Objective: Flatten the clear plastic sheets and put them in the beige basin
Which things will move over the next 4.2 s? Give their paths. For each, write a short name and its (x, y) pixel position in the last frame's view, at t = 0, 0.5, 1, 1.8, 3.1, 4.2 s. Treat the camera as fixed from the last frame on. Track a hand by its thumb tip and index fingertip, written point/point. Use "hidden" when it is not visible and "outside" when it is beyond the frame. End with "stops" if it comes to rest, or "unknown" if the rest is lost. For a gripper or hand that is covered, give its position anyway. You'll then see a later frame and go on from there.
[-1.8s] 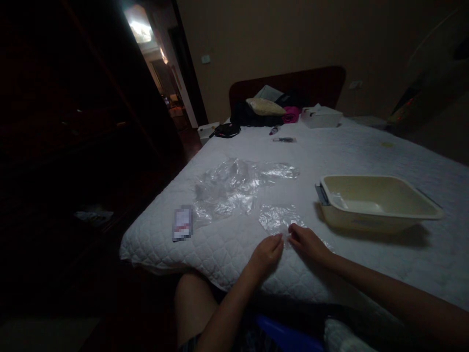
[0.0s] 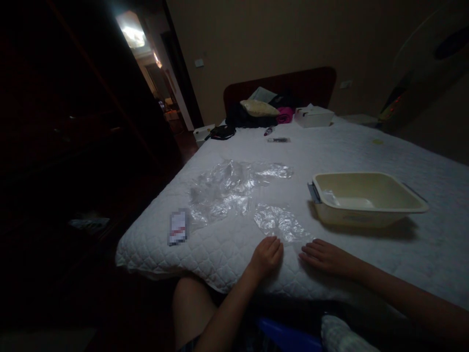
right hand: (313, 259)/(300, 259) (306, 250)/(296, 246) (304, 247)/(294, 242) (294, 231)/(292, 227) (314, 233)/(307, 229) (294, 230)/(299, 232)

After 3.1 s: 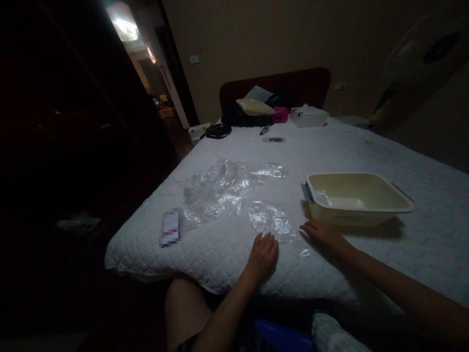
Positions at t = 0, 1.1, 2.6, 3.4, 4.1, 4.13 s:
small clear plastic sheet: (275, 224) (270, 220) (266, 218) (271, 222) (272, 225) (272, 225)
left hand: (274, 253)/(278, 244) (278, 254)/(282, 244) (276, 252)/(282, 244) (249, 210)/(249, 213) (252, 211)/(252, 209) (252, 211)/(252, 209)
right hand: (306, 233)/(300, 229) (287, 230)/(292, 232) (275, 231)/(272, 231) (284, 214)/(287, 216) (283, 212)/(284, 211) (283, 212)/(284, 211)

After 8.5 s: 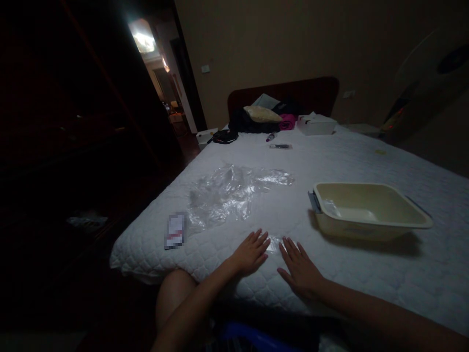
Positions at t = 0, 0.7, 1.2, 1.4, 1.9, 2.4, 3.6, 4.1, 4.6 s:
small clear plastic sheet: (275, 245) (273, 244) (274, 239) (275, 239) (264, 240) (262, 242) (268, 241) (271, 241) (268, 232)
left hand: (267, 258)/(271, 241) (259, 265)/(264, 249) (259, 266)/(264, 248) (259, 266)/(264, 248) (249, 263)/(254, 249) (179, 239)/(176, 230) (257, 241)/(260, 238) (264, 246)/(268, 241) (264, 238)/(264, 240)
right hand: (280, 269)/(279, 245) (293, 261)/(283, 239) (282, 254)/(270, 244) (279, 260)/(268, 252) (276, 244)/(271, 245) (277, 239)/(269, 235) (281, 248)/(273, 244) (282, 247)/(274, 241) (275, 236)/(275, 241)

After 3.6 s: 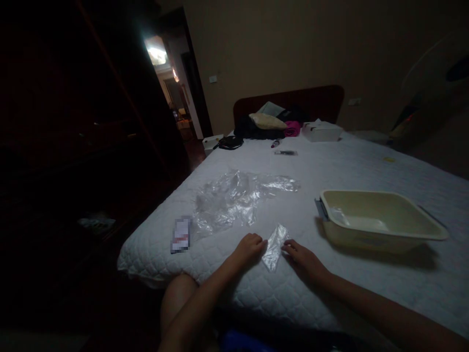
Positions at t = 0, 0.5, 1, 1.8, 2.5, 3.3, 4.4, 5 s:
small clear plastic sheet: (275, 247) (279, 248) (275, 239) (278, 238) (277, 241) (276, 238) (271, 238) (280, 231)
left hand: (264, 247)/(267, 244) (271, 253)/(275, 248) (271, 245)/(271, 246) (271, 239)/(269, 244) (269, 239)/(269, 245) (274, 251)/(279, 245) (266, 239)/(264, 238) (264, 236)/(265, 239)
right hand: (289, 255)/(281, 251) (290, 254)/(281, 248) (283, 243)/(283, 248) (285, 242)/(284, 239) (281, 257)/(275, 243) (284, 252)/(278, 240) (271, 228)/(273, 224) (283, 223)/(285, 222)

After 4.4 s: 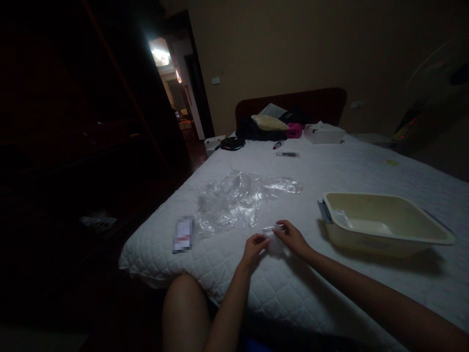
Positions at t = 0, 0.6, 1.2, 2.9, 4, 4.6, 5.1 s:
small clear plastic sheet: (274, 240) (283, 232) (353, 209) (335, 207) (261, 232) (262, 235) (268, 229)
left hand: (269, 240)/(267, 240) (267, 237)/(267, 240) (269, 238)/(268, 241) (266, 239)/(267, 244) (260, 236)/(263, 241) (263, 236)/(265, 235) (258, 226)/(259, 227)
right hand: (274, 229)/(276, 225) (286, 225)/(288, 223) (358, 202)/(364, 200) (333, 193)/(335, 190) (267, 230)/(266, 229) (268, 234)/(268, 235) (281, 225)/(280, 227)

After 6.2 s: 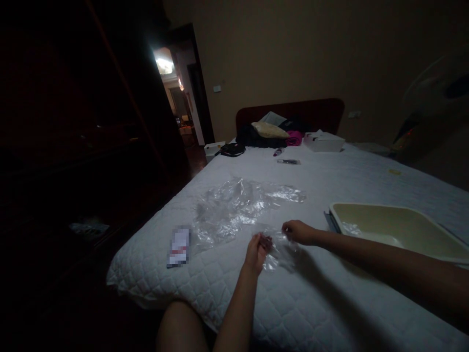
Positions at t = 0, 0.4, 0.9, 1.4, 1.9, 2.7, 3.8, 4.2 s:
small clear plastic sheet: (277, 249) (274, 246) (280, 246) (282, 246) (289, 255) (286, 258) (282, 254) (287, 254)
left hand: (261, 233)/(263, 236) (268, 237)/(266, 235) (262, 233)/(266, 235) (264, 235)/(268, 237) (251, 235)/(265, 239) (271, 245)/(269, 248) (272, 256)/(271, 243) (269, 257)/(272, 244)
right hand: (288, 234)/(282, 235) (285, 239)/(283, 245) (293, 234)/(293, 234) (296, 237)/(296, 234) (304, 235)/(300, 235) (302, 237)/(300, 236) (297, 261)/(294, 247) (316, 256)/(310, 244)

